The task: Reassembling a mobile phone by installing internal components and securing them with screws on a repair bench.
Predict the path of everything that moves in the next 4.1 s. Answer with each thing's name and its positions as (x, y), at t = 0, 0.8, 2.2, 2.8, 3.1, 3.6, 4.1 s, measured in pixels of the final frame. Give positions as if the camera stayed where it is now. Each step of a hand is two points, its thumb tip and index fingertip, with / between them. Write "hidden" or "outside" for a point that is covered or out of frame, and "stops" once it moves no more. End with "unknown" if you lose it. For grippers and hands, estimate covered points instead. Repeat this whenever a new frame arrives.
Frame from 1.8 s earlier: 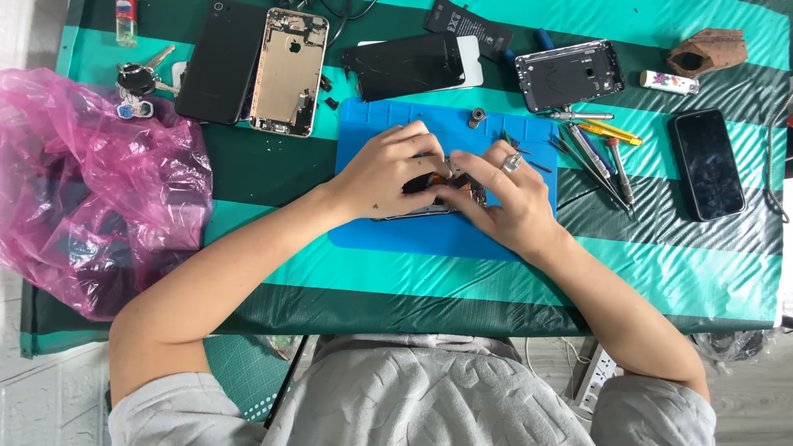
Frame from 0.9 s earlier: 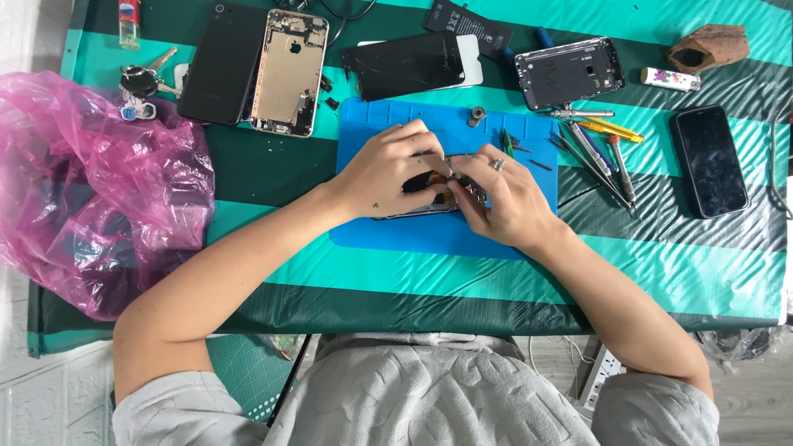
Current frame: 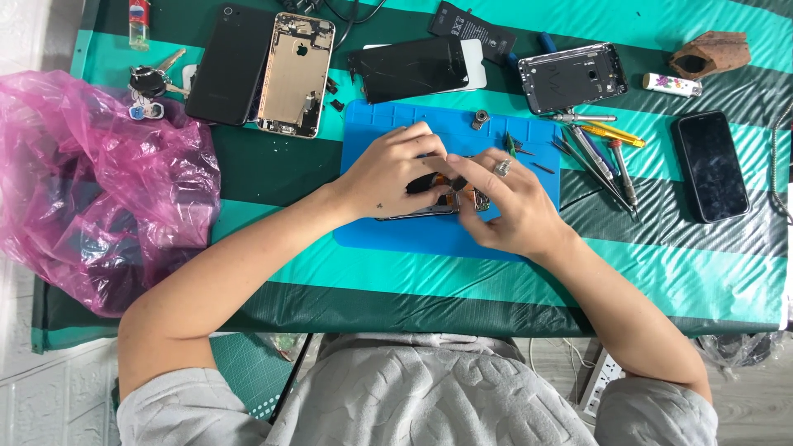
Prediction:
black precision screwdriver: (463, 181) (468, 178) (469, 179) (469, 180) (475, 177) (514, 164) (479, 180)
right hand: (462, 187)/(447, 159) (465, 179)/(457, 148) (471, 180)/(461, 150) (472, 181)/(457, 156) (469, 174)/(467, 146) (540, 151)/(529, 117) (490, 172)/(479, 153)

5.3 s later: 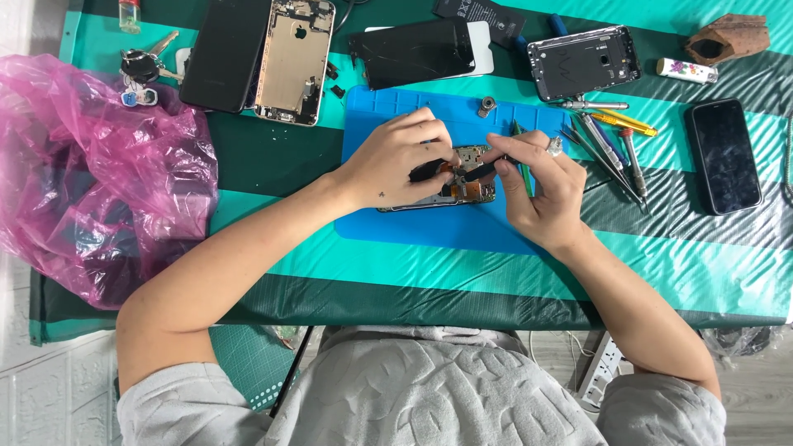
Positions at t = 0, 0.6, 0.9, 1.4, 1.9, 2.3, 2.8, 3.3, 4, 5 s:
black precision screwdriver: (488, 167) (482, 182) (483, 182) (490, 179) (539, 140) (497, 114) (493, 115) (494, 111) (503, 121) (548, 130)
left hand: (449, 170)/(448, 167) (442, 178)/(450, 169) (442, 179)/(450, 168) (449, 192)/(452, 167) (456, 196)/(465, 144) (444, 145)/(444, 106) (446, 146)/(439, 112) (446, 147)/(444, 114) (448, 149)/(439, 116) (456, 184)/(458, 141)
right hand: (504, 159)/(491, 138) (491, 181)/(479, 168) (490, 179)/(476, 165) (504, 175)/(494, 158) (569, 119)/(561, 92) (514, 115)/(513, 108) (506, 120)/(509, 106) (511, 111)/(514, 100) (512, 124)/(518, 124) (553, 130)/(555, 123)

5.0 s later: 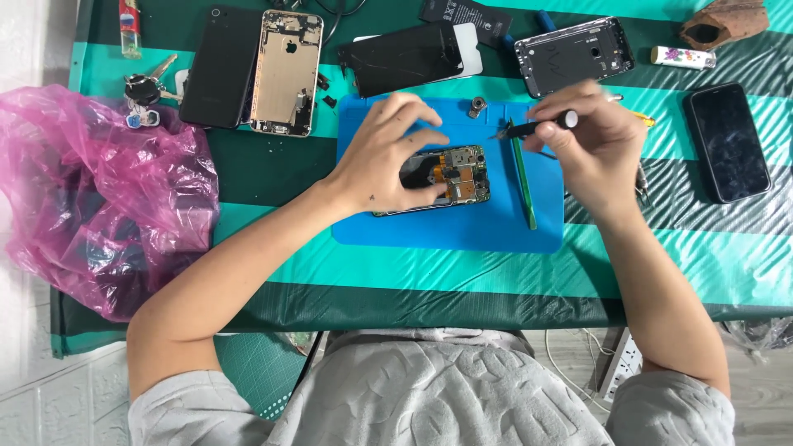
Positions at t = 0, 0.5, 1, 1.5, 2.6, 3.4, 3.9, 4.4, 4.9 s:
black precision screwdriver: (533, 128) (527, 132) (537, 132) (495, 160) (493, 158) (491, 157) (516, 144) (518, 166) (515, 171)
small metal bracket: hidden hidden hidden hidden hidden hidden (465, 184) (436, 108) (427, 109)
left hand: (447, 186)/(446, 143) (444, 202)/(453, 156) (457, 200)/(462, 187) (451, 200)/(448, 191) (442, 190)/(442, 196) (445, 192)/(440, 197) (461, 196)/(450, 200) (430, 107)/(433, 108) (422, 118)/(427, 120)
right hand: (537, 128)/(540, 120) (514, 129)/(508, 119) (526, 130)/(519, 122) (491, 145)/(490, 140) (495, 137)/(492, 138) (493, 136)/(488, 142) (525, 113)/(517, 121) (500, 130)/(503, 124) (493, 136)/(498, 128)

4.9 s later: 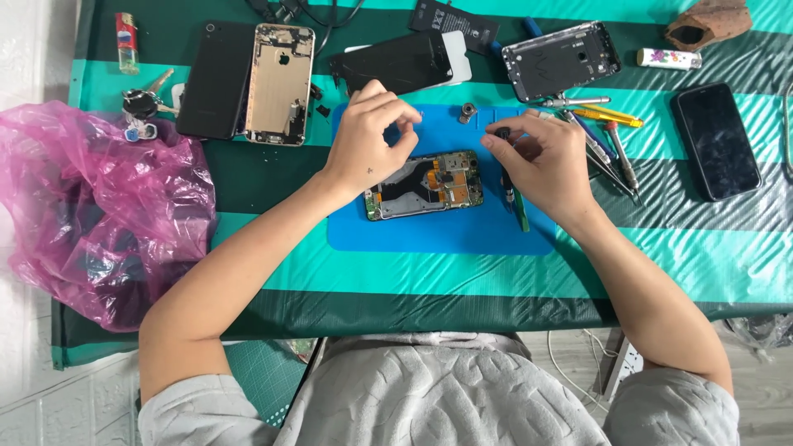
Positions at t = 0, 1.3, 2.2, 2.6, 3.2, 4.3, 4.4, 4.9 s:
black precision screwdriver: (506, 173) (499, 210) stops
black working smartphone: (716, 141) (716, 141) (638, 51) (510, 124) (499, 123) (486, 118) stops
left hand: (413, 124)/(418, 126) (408, 122)/(415, 119) (436, 151)/(441, 132) (465, 197)/(462, 145) (451, 189)/(455, 133) (455, 188)/(441, 131) (452, 186)/(437, 129) (448, 190)/(442, 126)
right hand: (483, 139)/(487, 132) (600, 109)/(630, 79) (600, 99)/(680, 19) (465, 156)/(572, 89) (499, 166)/(566, 82) (495, 184)/(548, 82) (496, 188)/(548, 77) (479, 183)/(514, 85)

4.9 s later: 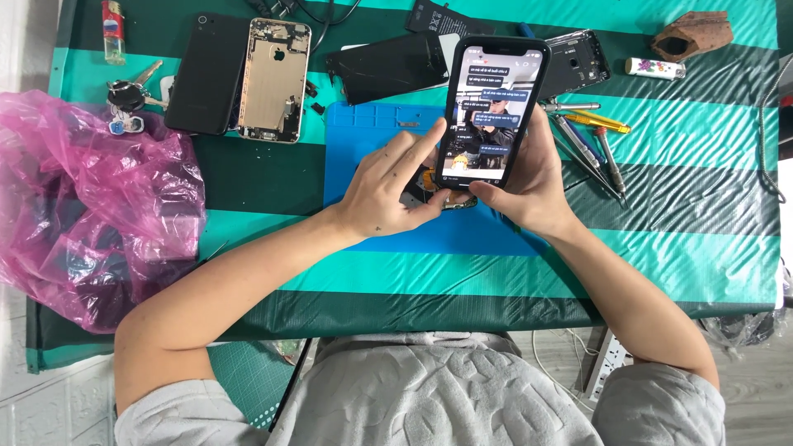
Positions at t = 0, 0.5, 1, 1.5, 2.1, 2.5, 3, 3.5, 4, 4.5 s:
black working smartphone: (491, 114) (493, 114) (486, 115) (459, 142) (457, 147) stops
left hand: (444, 189)/(441, 126) (444, 189)/(444, 129) (448, 191)/(436, 106) (446, 192)/(421, 98) (444, 195)/(425, 101) (440, 197)/(425, 98) (436, 189)/(425, 102) stops
right hand: (475, 183)/(512, 87) (478, 181)/(497, 105) (509, 185)/(499, 99) (471, 206)/(475, 120) (459, 196)/(461, 134) (450, 203)/(456, 135) (443, 205)/(448, 135) (439, 211)/(447, 140) (448, 199)/(451, 137) (454, 217)/(460, 130)

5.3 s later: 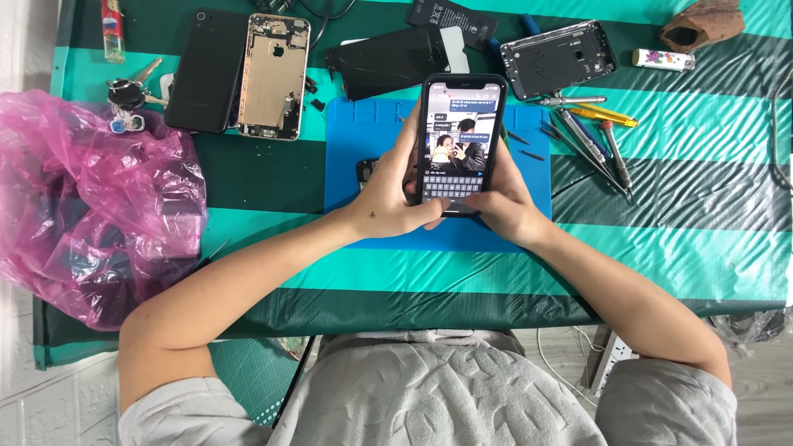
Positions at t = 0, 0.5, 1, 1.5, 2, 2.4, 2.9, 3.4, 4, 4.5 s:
left hand: (446, 204)/(428, 98) (449, 200)/(431, 98) (447, 194)/(429, 97) (443, 199)/(430, 97) (447, 189)/(433, 98) (445, 183)/(433, 95) (448, 189)/(434, 96) (441, 187)/(433, 93) stops
right hand: (463, 196)/(468, 123) (455, 203)/(460, 127) (452, 201)/(459, 126) (452, 203)/(461, 121) (458, 186)/(463, 125) (440, 208)/(450, 127) (451, 205)/(458, 125) (459, 194)/(469, 116) (448, 214)/(459, 119) (472, 187)/(465, 118)

